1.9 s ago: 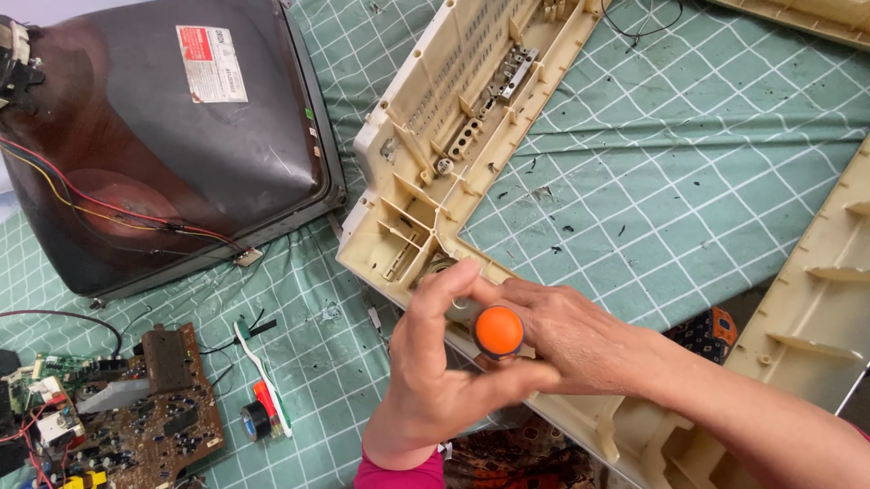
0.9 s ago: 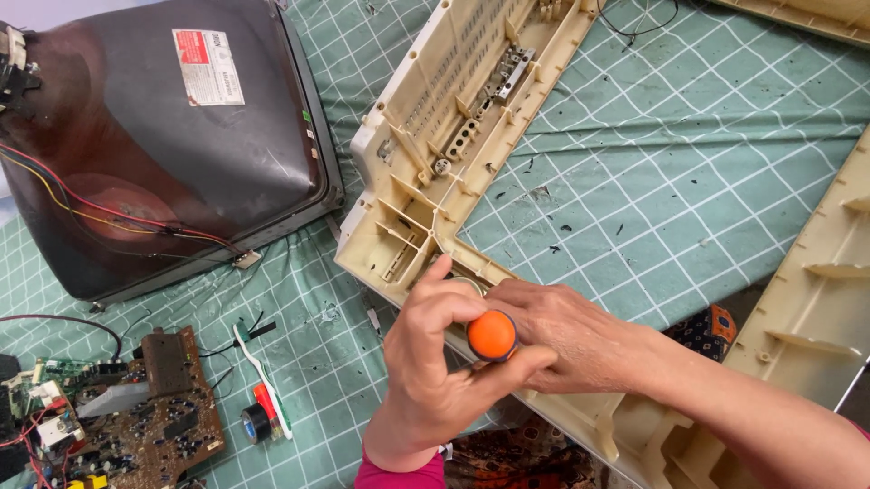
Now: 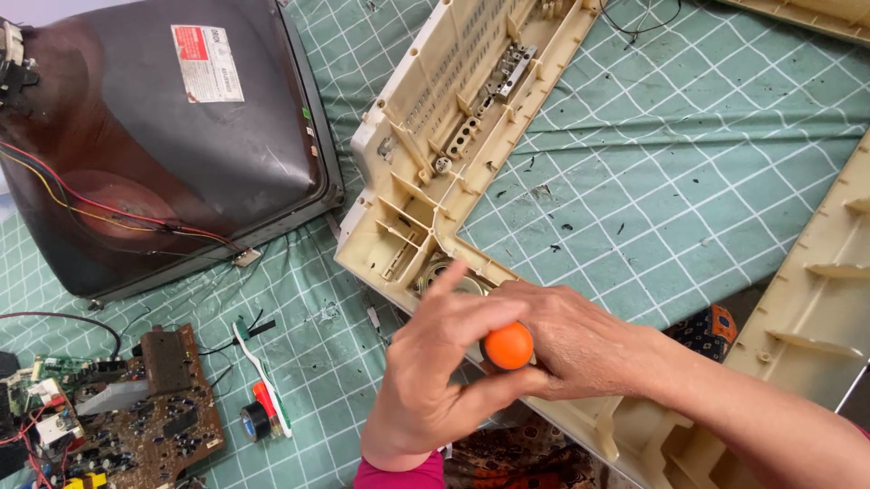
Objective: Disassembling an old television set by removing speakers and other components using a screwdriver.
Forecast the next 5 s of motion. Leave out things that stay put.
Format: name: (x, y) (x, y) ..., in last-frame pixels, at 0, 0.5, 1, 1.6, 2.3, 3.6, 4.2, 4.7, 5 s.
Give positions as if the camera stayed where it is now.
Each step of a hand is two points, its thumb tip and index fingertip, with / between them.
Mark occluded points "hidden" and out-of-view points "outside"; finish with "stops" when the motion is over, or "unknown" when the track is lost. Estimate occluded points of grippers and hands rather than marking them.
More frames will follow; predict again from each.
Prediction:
orange and blue screwdriver: (506, 345) (505, 349) (512, 348) (505, 344) (489, 326) (500, 343) (501, 347) (495, 341) (493, 339)
left hand: (540, 374)/(513, 302) (541, 375)/(505, 310) (541, 377)/(517, 303) (542, 374)/(510, 299) (559, 353)/(478, 278) (537, 386)/(511, 286) (535, 380)/(520, 290) (532, 371)/(510, 281) (550, 384)/(482, 270)
right hand: (498, 374)/(499, 339) (491, 377)/(495, 342) (493, 373)/(506, 350) (489, 377)/(487, 339) (490, 354)/(493, 333) (496, 358)/(506, 342) (484, 376)/(494, 344) (487, 376)/(493, 340) (490, 364)/(495, 338)

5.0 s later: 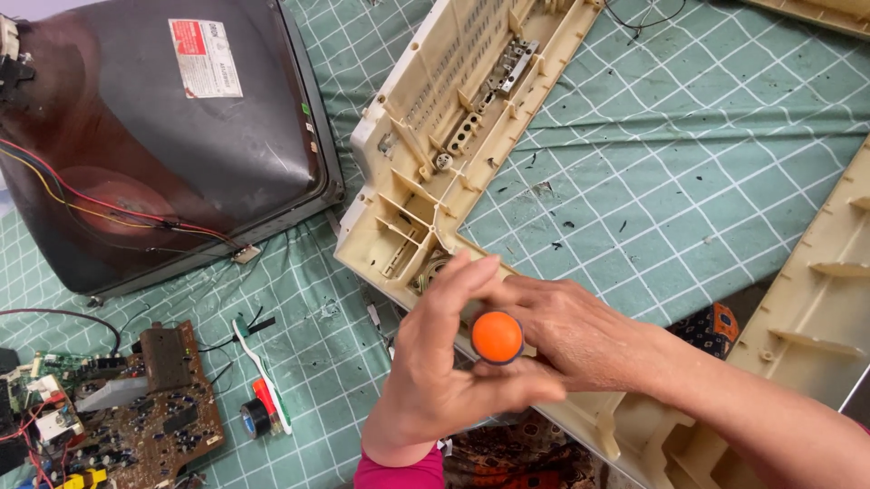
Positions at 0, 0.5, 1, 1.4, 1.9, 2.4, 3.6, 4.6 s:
orange and blue screwdriver: (496, 338) (497, 325) (502, 332) (498, 324) (500, 327) (496, 322) (503, 327) (504, 321)
left hand: (555, 385)/(486, 268) (547, 378)/(483, 263) (543, 381)/(491, 271) (555, 367)/(500, 278) (565, 367)/(499, 266) (558, 364)/(496, 277) (551, 393)/(510, 269) (561, 374)/(492, 253)
right hand: (492, 363)/(497, 337) (499, 347)/(492, 322) (485, 364)/(489, 328) (493, 351)/(493, 328) (506, 352)/(489, 322) (503, 348)/(504, 333) (488, 363)/(497, 332) (493, 356)/(512, 333)

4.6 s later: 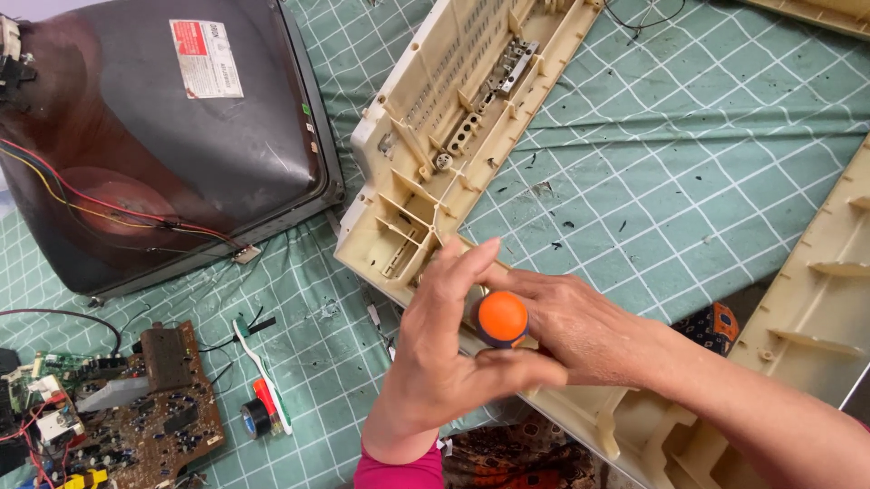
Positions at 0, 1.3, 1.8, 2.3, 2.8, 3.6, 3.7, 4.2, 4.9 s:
orange and blue screwdriver: (502, 319) (501, 327) (504, 322) (511, 323) (479, 363) (488, 365) (489, 360) (484, 356) (470, 405)
left hand: (557, 372)/(488, 251) (548, 357)/(513, 271) (555, 360)/(520, 275) (544, 373)/(519, 277) (526, 397)/(498, 310) (516, 389)/(483, 328) (511, 385)/(466, 329) (479, 430)/(413, 339) (522, 430)/(479, 366)
right hand: (491, 354)/(510, 332) (492, 359)/(493, 329) (503, 354)/(507, 333) (503, 360)/(494, 313) (514, 375)/(465, 329) (499, 392)/(475, 311) (499, 394)/(474, 315) (491, 398)/(475, 327) (491, 423)/(460, 361)

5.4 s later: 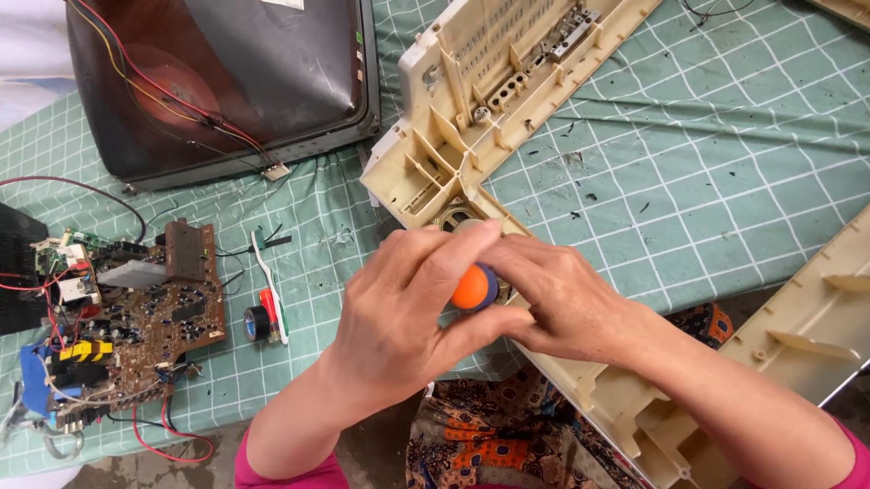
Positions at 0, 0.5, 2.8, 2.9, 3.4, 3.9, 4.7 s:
orange and blue screwdriver: (474, 288) (495, 284) (568, 257) (554, 260) (554, 262) (507, 292) (577, 214)
left hand: (526, 310)/(487, 230) (495, 307)/(498, 252) (542, 303)/(512, 256) (524, 290)/(481, 241) (536, 290)/(489, 256) (521, 312)/(494, 267) (489, 270)/(489, 274)
right hand: (491, 324)/(463, 260) (486, 303)/(476, 271) (575, 246)/(570, 253) (548, 267)/(543, 266) (548, 285)/(555, 270) (506, 305)/(503, 277) (538, 237)/(537, 192)

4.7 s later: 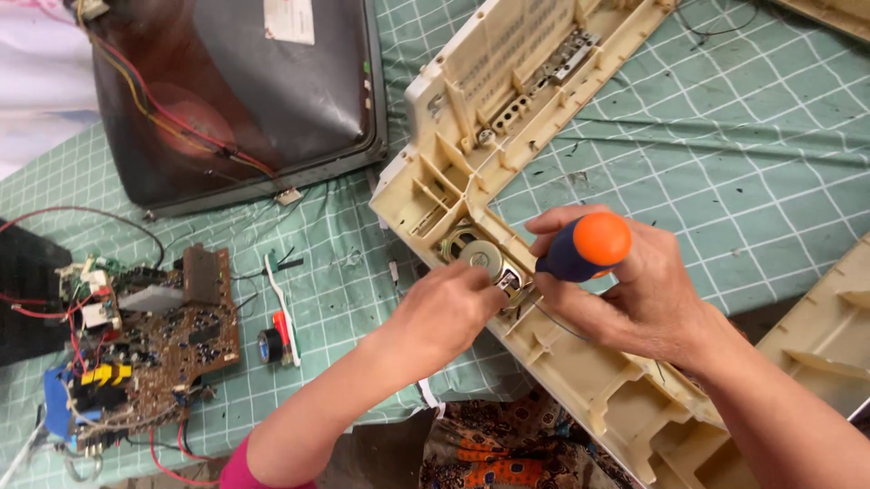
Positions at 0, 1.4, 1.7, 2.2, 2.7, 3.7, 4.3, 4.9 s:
orange and blue screwdriver: (574, 253) (601, 200) (601, 192) (597, 195) (612, 190) (794, 92) (752, 112) (607, 232)
left hand: (492, 300)/(493, 304) (501, 309)/(506, 317) (495, 306)/(501, 313) (491, 307)/(497, 306) (498, 303)/(488, 301) (519, 159)/(521, 165) (516, 138)/(519, 134) (443, 219)/(446, 206)
right hand: (537, 275)/(534, 232) (567, 227)/(569, 192) (572, 220)/(571, 184) (570, 221)/(568, 186) (586, 210)/(583, 180) (745, 99)/(773, 63) (704, 121)/(724, 90) (556, 239)/(566, 206)

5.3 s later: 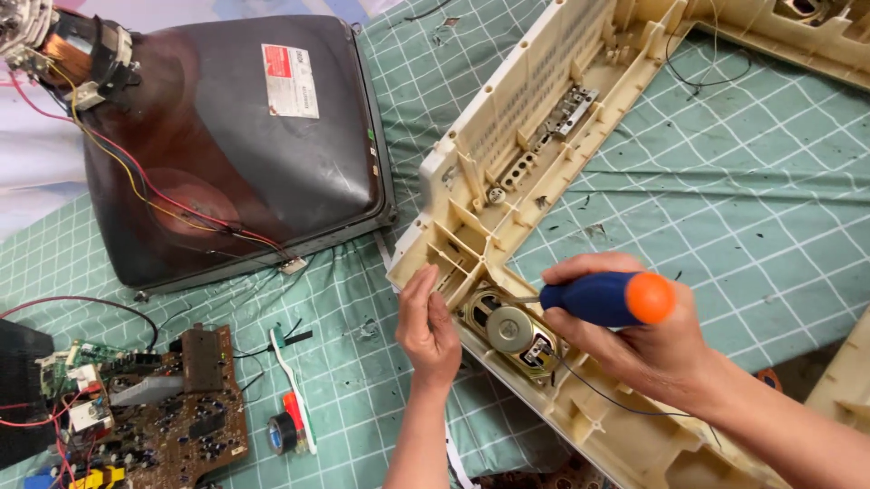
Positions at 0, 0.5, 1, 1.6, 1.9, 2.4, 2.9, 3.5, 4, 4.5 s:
orange and blue screwdriver: (595, 299) (509, 280) (503, 290) (483, 321) (471, 311) (438, 292) (430, 312) hidden hidden hidden
left hand: (433, 297)/(432, 273) (424, 301)/(425, 273) (428, 298)/(427, 274) (473, 335)/(474, 296) (467, 320)/(471, 300) (444, 313)/(452, 312) (442, 308)/(448, 331) (443, 316)/(448, 330) (445, 311)/(441, 334) (450, 310)/(448, 333)
right hand: (551, 315)/(555, 276) (483, 301)/(483, 272) (475, 305)/(475, 277) (462, 331)/(459, 290) (456, 326)/(446, 268) (407, 296)/(413, 265) (413, 330)/(401, 326) (424, 302)/(415, 284) (428, 297)/(423, 287) (411, 307)/(437, 282)

